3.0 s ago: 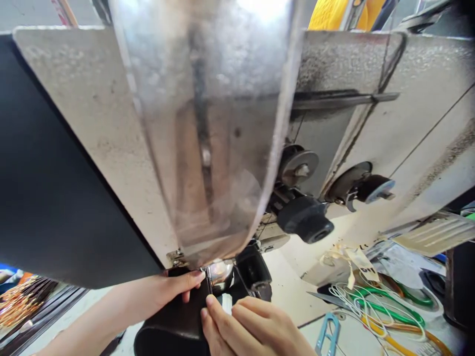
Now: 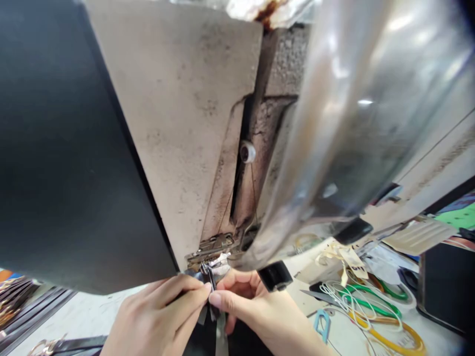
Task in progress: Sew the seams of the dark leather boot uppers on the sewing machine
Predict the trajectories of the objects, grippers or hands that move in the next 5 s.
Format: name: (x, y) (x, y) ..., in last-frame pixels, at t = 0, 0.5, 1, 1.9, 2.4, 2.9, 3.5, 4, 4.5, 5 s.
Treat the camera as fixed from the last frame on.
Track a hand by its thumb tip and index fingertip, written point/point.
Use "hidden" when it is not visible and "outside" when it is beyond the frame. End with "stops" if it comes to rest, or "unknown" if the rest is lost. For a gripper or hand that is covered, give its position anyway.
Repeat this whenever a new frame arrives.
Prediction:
dark leather boot upper: (221, 334) (216, 336) (224, 333) (217, 335) (217, 323) (225, 320) (220, 321) (209, 330) (192, 335) outside
left hand: (195, 297)/(209, 300) (201, 292)/(209, 285) (202, 286)/(208, 283) (199, 295)/(208, 286) unknown
right hand: (205, 313)/(214, 307) (216, 298)/(212, 306) (217, 288)/(212, 286) (226, 286)/(207, 287) (227, 291)/(211, 291) (256, 267)/(247, 272) (258, 280)/(240, 294) (263, 302)/(237, 312) (215, 331)/(216, 334) (216, 315)/(211, 315)

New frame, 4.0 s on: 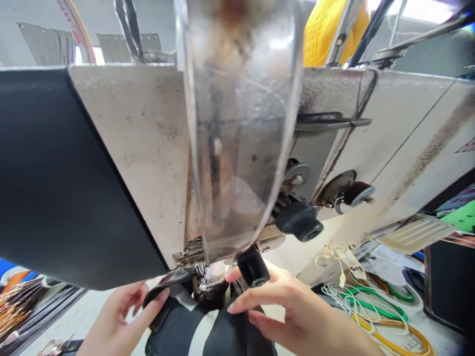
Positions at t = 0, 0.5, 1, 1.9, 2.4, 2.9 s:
dark leather boot upper: (204, 326) (187, 331) outside outside stops
right hand: (256, 301)/(229, 309) (210, 327)/(211, 331) (208, 312)/(204, 311) (205, 309)/(203, 290) (205, 307)/(202, 300) (220, 325)/(198, 323)

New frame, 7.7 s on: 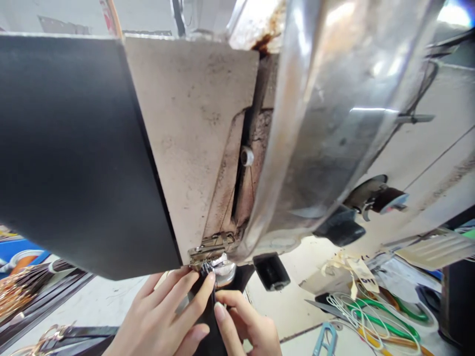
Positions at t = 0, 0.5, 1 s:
left hand: (205, 321)/(214, 280) (185, 309)/(204, 289) (189, 309)/(205, 284)

